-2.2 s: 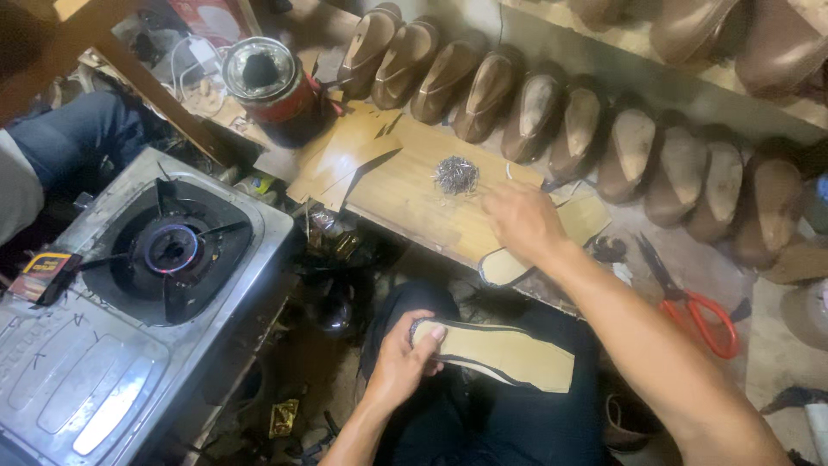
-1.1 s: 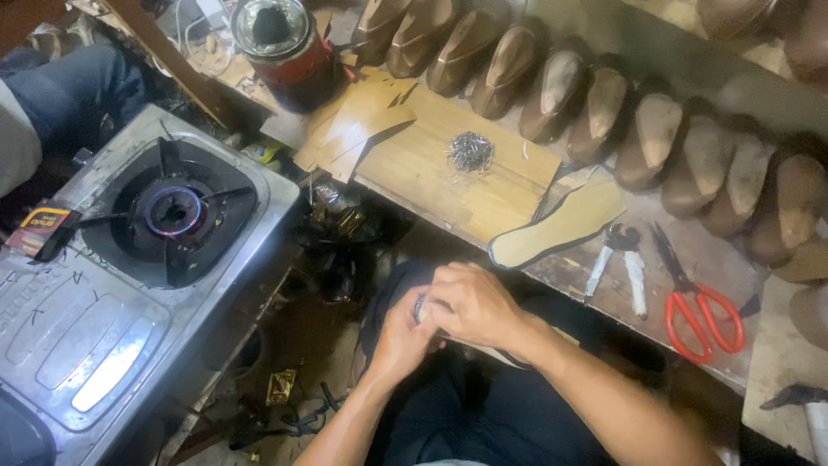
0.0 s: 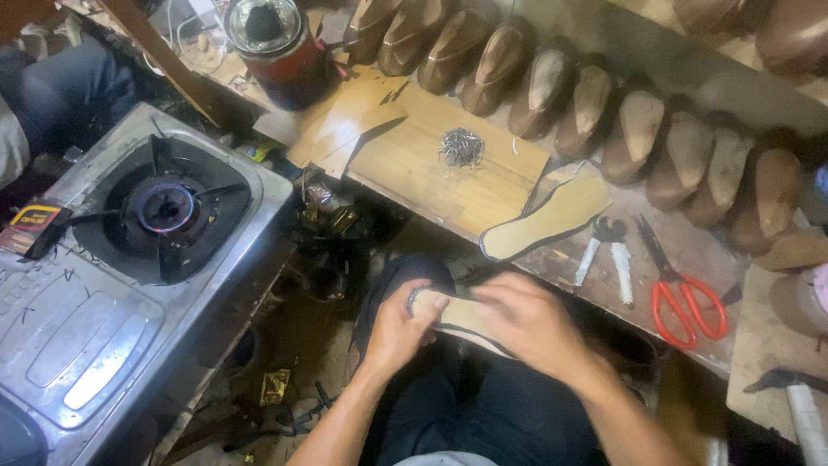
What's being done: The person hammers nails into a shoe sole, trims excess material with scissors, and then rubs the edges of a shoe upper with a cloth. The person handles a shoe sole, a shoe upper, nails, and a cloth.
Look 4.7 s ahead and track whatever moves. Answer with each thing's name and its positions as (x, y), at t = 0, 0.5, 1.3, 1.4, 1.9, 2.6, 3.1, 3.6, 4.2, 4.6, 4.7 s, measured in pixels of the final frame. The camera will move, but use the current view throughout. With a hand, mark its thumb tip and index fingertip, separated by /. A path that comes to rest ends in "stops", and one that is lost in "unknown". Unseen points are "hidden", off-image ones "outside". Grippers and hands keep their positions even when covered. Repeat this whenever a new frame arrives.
wooden shoe last with tan sole: (471, 324) (502, 325) (506, 323) (508, 322) (514, 319) (505, 322) (527, 331) (519, 325) (495, 315) (504, 317) (503, 317)
hammer with white-wrapped handle: (802, 405) (806, 393) (510, 355) (477, 333) (496, 304) (469, 308) (444, 261) (427, 255) (501, 337) (482, 326) (474, 309)
left hand: (440, 303)/(431, 286) (452, 297)/(443, 281) (445, 299)/(442, 285) (442, 299)/(442, 284) (450, 291)/(445, 269) (438, 297)/(444, 278) stops
right hand: (492, 315)/(485, 293) (771, 386)/(798, 397) (493, 371)/(485, 359) (470, 357)/(464, 344) (491, 340)/(496, 300) (475, 342)/(478, 298) (435, 291)/(449, 239) (418, 283)/(435, 237) (474, 356)/(472, 332) (466, 352)/(467, 318) (463, 340)/(470, 300)

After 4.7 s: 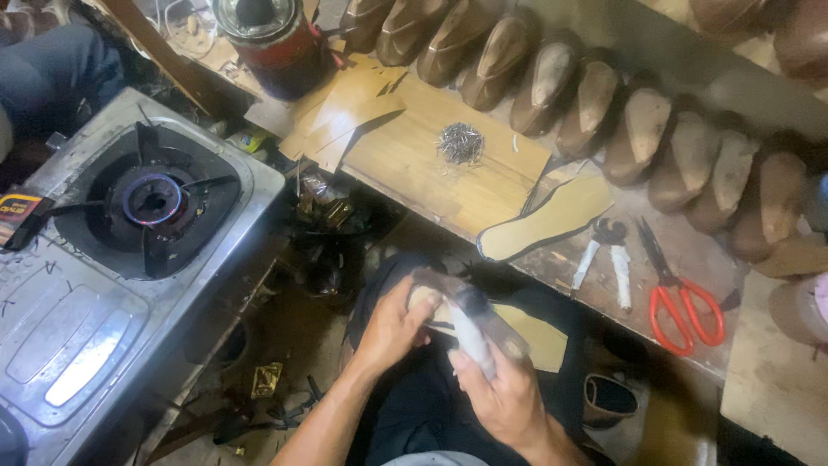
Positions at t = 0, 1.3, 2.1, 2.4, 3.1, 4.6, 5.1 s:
wooden shoe last with tan sole: (499, 326) (502, 335) (527, 343) (478, 325) (506, 327) (510, 325) (497, 327)
hammer with white-wrapped handle: (468, 329) (491, 378) (491, 378) (523, 365) (504, 367) (492, 353) (558, 435)
left hand: (434, 302)/(432, 283) (418, 311)/(418, 285) (428, 312)/(424, 283) (438, 305)/(428, 282) (435, 313)/(436, 284) (438, 308)/(436, 286) (443, 301)/(440, 288)
right hand: (456, 354)/(465, 312) (393, 330)/(401, 317) (429, 311)/(430, 299) (514, 392)/(532, 353) (478, 383)/(494, 351) (470, 369)/(486, 337) (558, 440)/(575, 415)

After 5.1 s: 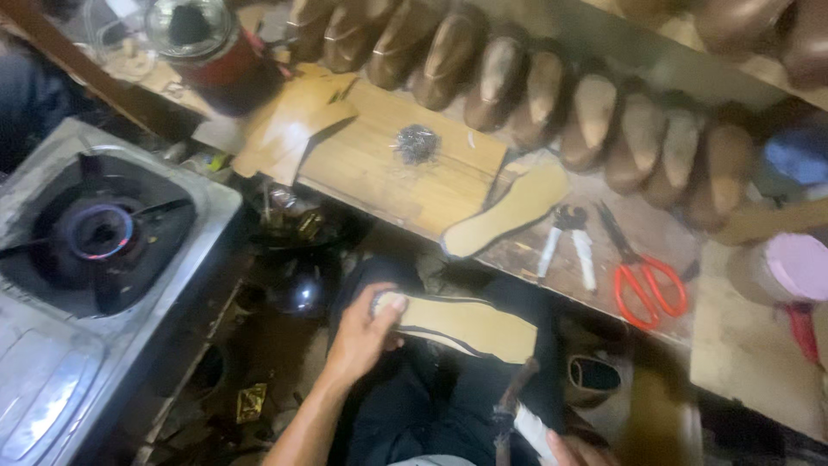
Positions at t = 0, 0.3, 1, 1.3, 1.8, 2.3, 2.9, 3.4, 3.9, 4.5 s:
wooden shoe last with tan sole: (455, 325) (480, 342) (480, 404) (487, 390) (454, 376) (418, 368) (440, 364) (505, 370) (503, 374) (497, 363)
hammer with white-wrapped handle: (528, 425) (552, 450) (533, 447) stops
left hand: (399, 305)/(397, 291) (413, 330)/(415, 315) (470, 409)/(472, 358) (488, 382)/(491, 344) (449, 341)/(456, 324) (408, 325)/(417, 314) (437, 322)/(442, 310) (526, 336)/(518, 306) (521, 346)/(524, 331) (507, 334)/(513, 335)
right hand: (531, 429)/(545, 402) (543, 443)/(561, 412) (494, 404)/(496, 363) (498, 383)/(498, 341) (474, 285)/(472, 267) (428, 179)/(421, 172) (483, 235)/(484, 221) (541, 356)/(538, 349) (529, 351)/(531, 347) (547, 401)/(556, 383)

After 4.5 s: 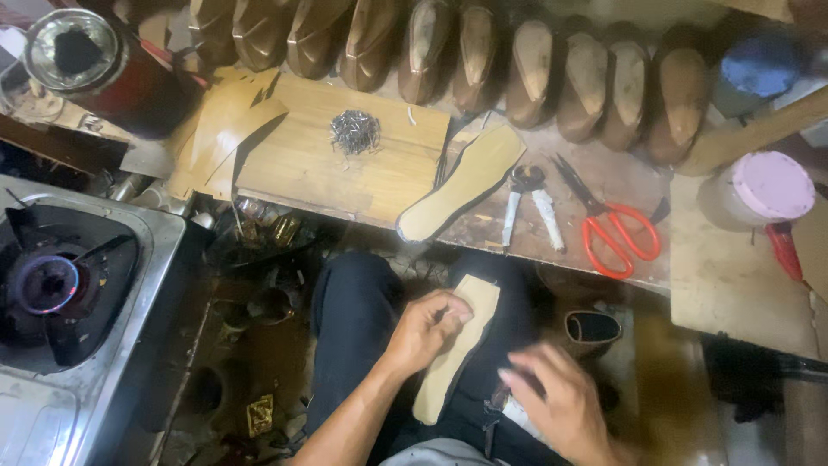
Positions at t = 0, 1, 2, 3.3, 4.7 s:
wooden shoe last with tan sole: (453, 349) (450, 358) (449, 352) (384, 382) (425, 406)
hammer with white-wrapped handle: (515, 412) (540, 400) (719, 316) (749, 308) (749, 308)
red-handled scissors: (603, 216) (603, 216) (603, 216) (532, 340) (474, 385)
left hand: (460, 318)/(466, 317) (469, 337)/(459, 302) (476, 360)/(450, 294) (345, 322)/(362, 298) (388, 355)/(410, 328)
right hand: (507, 379)/(515, 358) (508, 391)/(513, 354) (711, 343)/(734, 311) (514, 367)/(532, 348) (477, 407)/(484, 386)

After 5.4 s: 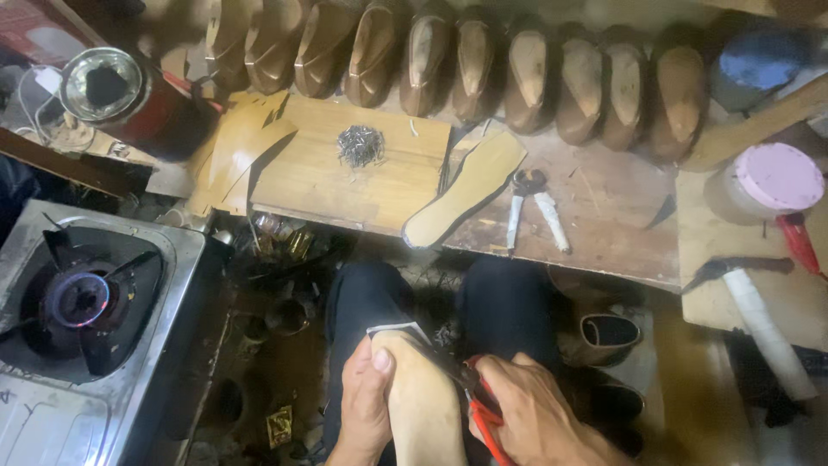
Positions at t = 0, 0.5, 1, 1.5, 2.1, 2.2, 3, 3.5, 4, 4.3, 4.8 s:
wooden shoe last with tan sole: (420, 404) (423, 409) (435, 403) (476, 384) (302, 333) (290, 340) (289, 387) (296, 383) (326, 385) (474, 393) (412, 375)
red-handled scissors: (476, 392) (483, 390) (503, 368) (546, 291) (495, 372) (494, 379) (500, 399) (501, 402) (510, 388) (554, 319) (519, 353)
left hand: (382, 353)/(408, 335) (388, 363)/(413, 342) (409, 356)/(431, 334) (422, 326)/(457, 306) (388, 356)/(385, 319) (379, 361)/(377, 323) (387, 409)/(389, 372) (377, 402)/(376, 358) (401, 423)/(402, 365) outside/(473, 414) (341, 343)/(346, 324)
right hand: (475, 409)/(473, 375) (479, 410)/(482, 385) (484, 390)/(499, 374) (521, 317)/(516, 318) (476, 394)/(489, 372) (480, 402)/(492, 374) (502, 420)/(514, 403) (492, 420)/(505, 398) (495, 399)/(516, 393) (534, 347)/(510, 326) (501, 368)/(500, 374)

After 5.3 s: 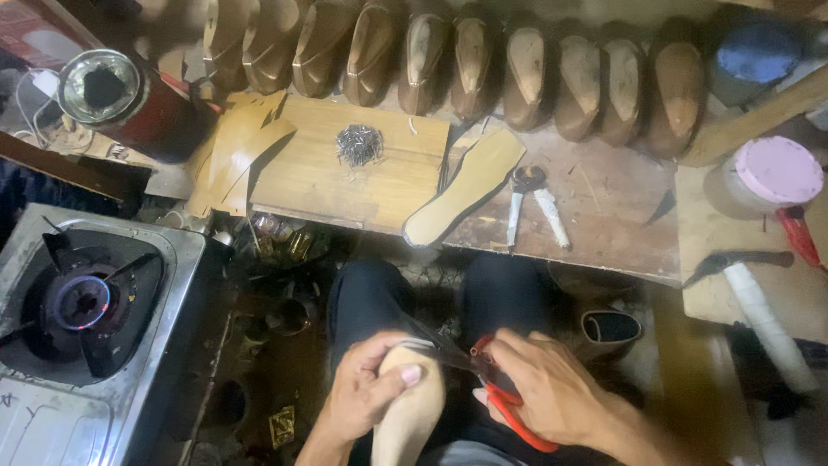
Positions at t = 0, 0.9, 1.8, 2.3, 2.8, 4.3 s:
wooden shoe last with tan sole: (409, 408) (441, 418) (408, 394) (401, 383) (389, 392) outside
red-handled scissors: (486, 375) (543, 387) (621, 231) stops
left hand: (415, 373)/(420, 349) (467, 400)/(471, 378) (437, 358)/(441, 343) (424, 339)/(429, 325) (408, 341)/(416, 327) outside
right hand: (482, 398)/(488, 363) (550, 400)/(546, 371) (587, 379)/(601, 371) unknown

